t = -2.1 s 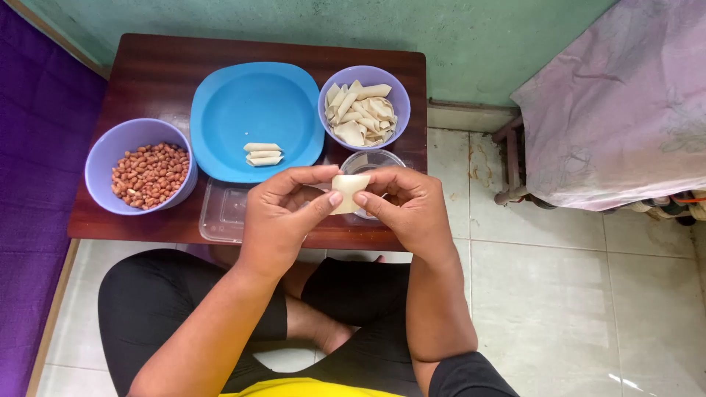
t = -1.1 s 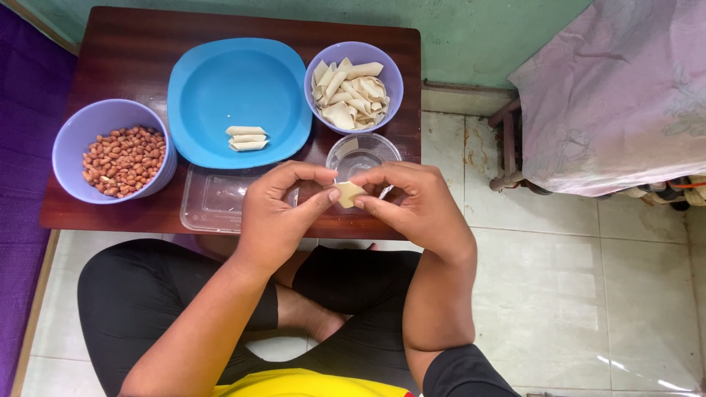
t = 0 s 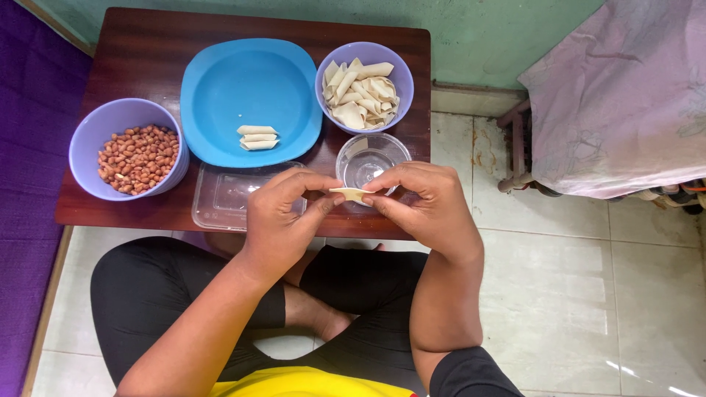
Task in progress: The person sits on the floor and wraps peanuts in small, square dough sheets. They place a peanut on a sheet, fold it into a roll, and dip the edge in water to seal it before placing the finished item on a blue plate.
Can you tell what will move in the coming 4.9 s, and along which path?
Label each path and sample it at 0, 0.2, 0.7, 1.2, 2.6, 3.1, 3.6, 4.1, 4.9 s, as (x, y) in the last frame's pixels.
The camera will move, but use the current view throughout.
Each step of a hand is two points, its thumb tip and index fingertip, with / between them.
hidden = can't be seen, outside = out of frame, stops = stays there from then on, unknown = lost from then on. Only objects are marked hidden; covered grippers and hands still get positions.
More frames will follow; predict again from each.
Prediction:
small square dough sheet: (352, 195) (346, 196) (320, 198) (289, 210) (252, 213) (259, 202) (293, 199) (305, 197) (307, 186)
left hand: (343, 195)/(342, 186) (334, 196)/(333, 193) (303, 203)/(304, 200) (275, 212)/(279, 215) (240, 216)/(241, 224) (245, 210)/(247, 221) (275, 219)/(278, 185) (261, 223)/(294, 174) (247, 230)/(292, 168)
right hand: (367, 197)/(367, 191) (360, 198)/(360, 191) (343, 197)/(336, 196) (307, 210)/(303, 212) (274, 210)/(267, 215) (281, 209)/(287, 195) (314, 204)/(318, 186) (323, 210)/(333, 197) (325, 186)/(323, 190)

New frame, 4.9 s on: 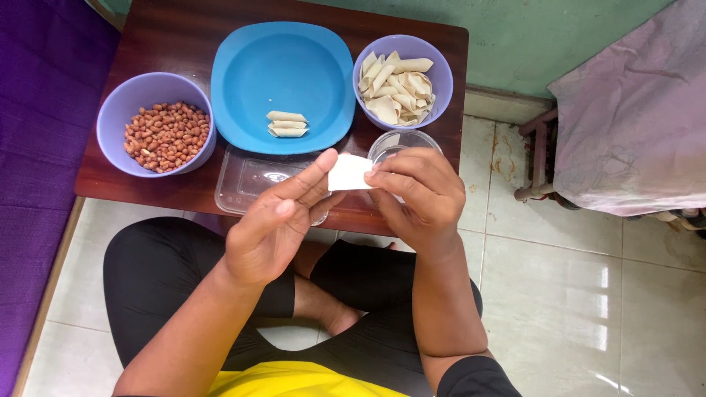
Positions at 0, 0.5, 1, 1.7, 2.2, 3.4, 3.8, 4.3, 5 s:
small square dough sheet: (350, 173) (343, 179) (342, 181) (345, 185) (351, 180) (339, 186) (341, 185) (353, 187) (356, 176)
left hand: (289, 211)/(334, 153) (331, 191)/(325, 171) (329, 188)/(321, 175) (333, 196)/(329, 181) (309, 177)/(327, 166) (340, 192)/(331, 168) (339, 191)/(332, 173) (345, 183)/(340, 166) (354, 188)/(347, 164)
right hand: (366, 175)/(365, 179) (353, 179)/(358, 168) (353, 179)/(354, 160) (343, 195)/(348, 159) (359, 173)/(363, 159) (353, 187)/(357, 175) (359, 194)/(362, 165) (362, 189)/(365, 166) (369, 187)/(373, 162)

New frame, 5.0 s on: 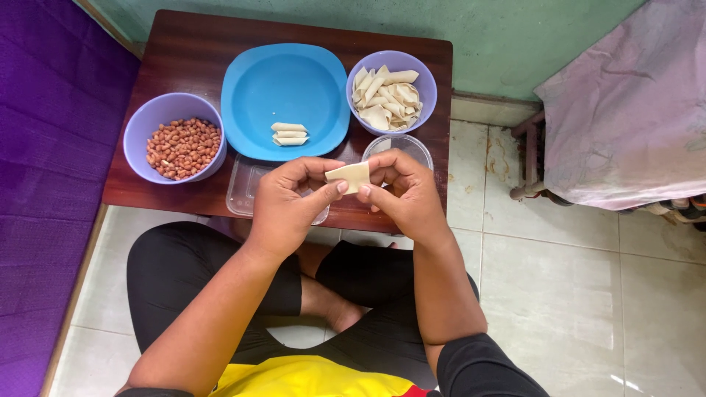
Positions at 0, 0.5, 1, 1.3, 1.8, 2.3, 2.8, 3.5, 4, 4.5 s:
small square dough sheet: (349, 178) (349, 180) (354, 191) (356, 195) (356, 181) (351, 177) (357, 180) (363, 189) (356, 194) (357, 198)
left hand: (347, 188)/(340, 167) (342, 187)/(337, 171) (345, 193)/(343, 181) (350, 195)/(348, 179) (351, 193)/(340, 162) (344, 187)/(329, 151) (357, 197)/(343, 155) (349, 194)/(348, 190) (347, 192)/(344, 190) (352, 194)/(342, 175)
right hand: (362, 188)/(364, 165) (362, 182)/(364, 162) (365, 184)/(366, 168) (364, 190)/(365, 180) (370, 179)/(370, 175) (353, 203)/(371, 163) (368, 192)/(373, 202) (371, 192)/(377, 195) (364, 193)/(367, 182) (366, 191)/(369, 194)

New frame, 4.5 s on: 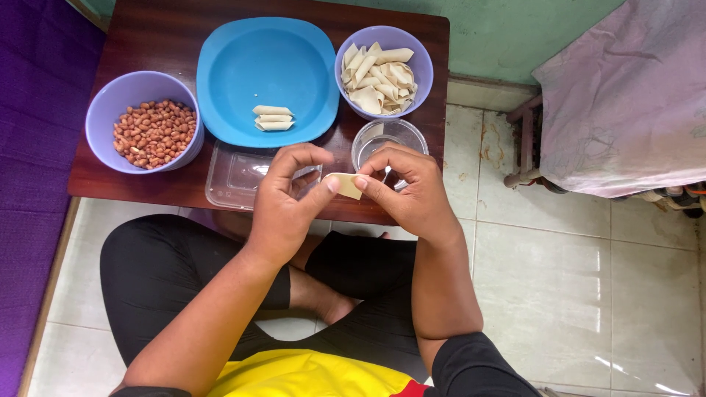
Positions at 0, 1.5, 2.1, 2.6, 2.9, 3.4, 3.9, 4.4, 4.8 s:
left hand: (341, 181)/(330, 160) (345, 184)/(343, 174) (352, 195)/(346, 178) (346, 194)/(344, 188) (351, 199)/(347, 192) (337, 180)/(335, 179) (340, 184)/(338, 182) (350, 194)/(347, 190) (348, 195)/(344, 194)

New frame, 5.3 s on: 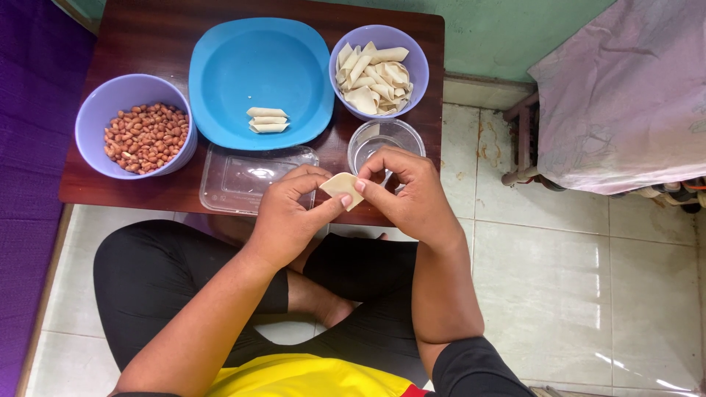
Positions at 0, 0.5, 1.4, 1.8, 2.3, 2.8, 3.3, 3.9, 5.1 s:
small square dough sheet: (343, 189) (343, 186) (339, 173) (341, 176) (341, 183) (346, 190) (348, 194) (347, 195) (331, 191)
left hand: (348, 201)/(340, 201) (349, 206)/(342, 207) (340, 196)/(333, 199) (339, 194)/(336, 196) (329, 183)/(334, 195) (333, 190)/(338, 203) (339, 193)/(342, 207) (338, 193)/(341, 209) (315, 187)/(318, 194)
right hand: (357, 185)/(360, 187) (356, 184)/(360, 184) (360, 175)/(362, 182) (363, 175)/(361, 184) (357, 185)/(355, 192) (356, 187)/(356, 192) (355, 189)/(357, 196) (355, 188)/(355, 193) (346, 186)/(350, 201)

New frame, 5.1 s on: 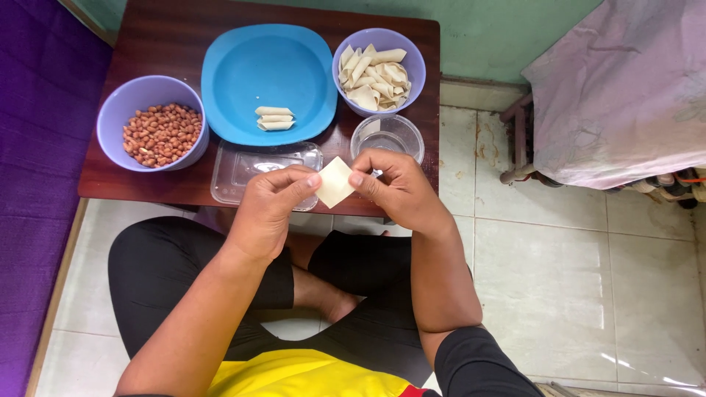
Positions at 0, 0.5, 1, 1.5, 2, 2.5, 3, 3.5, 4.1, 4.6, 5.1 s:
small square dough sheet: (334, 182) (319, 201) (317, 221) (326, 217) (331, 214) (317, 191) (296, 184) (284, 188) (291, 187) (300, 185) (299, 186)
left hand: (319, 179)/(321, 185) (301, 199)/(306, 205) (302, 214)/(303, 217) (308, 211)/(311, 205) (318, 211)/(323, 193) (302, 197)/(296, 187) (286, 190)/(280, 174) (276, 199)/(273, 175) (281, 195)/(285, 179) (299, 194)/(298, 178) (282, 190)/(285, 171)
right hand: (348, 176)/(353, 191) (341, 201)/(342, 207) (332, 245)/(338, 211) (339, 228)/(344, 232) (343, 207)/(346, 213) (326, 195)/(327, 181) (311, 191)/(310, 178) (302, 187)/(292, 182) (304, 180)/(297, 172) (309, 178)/(301, 172) (315, 178)/(298, 165)

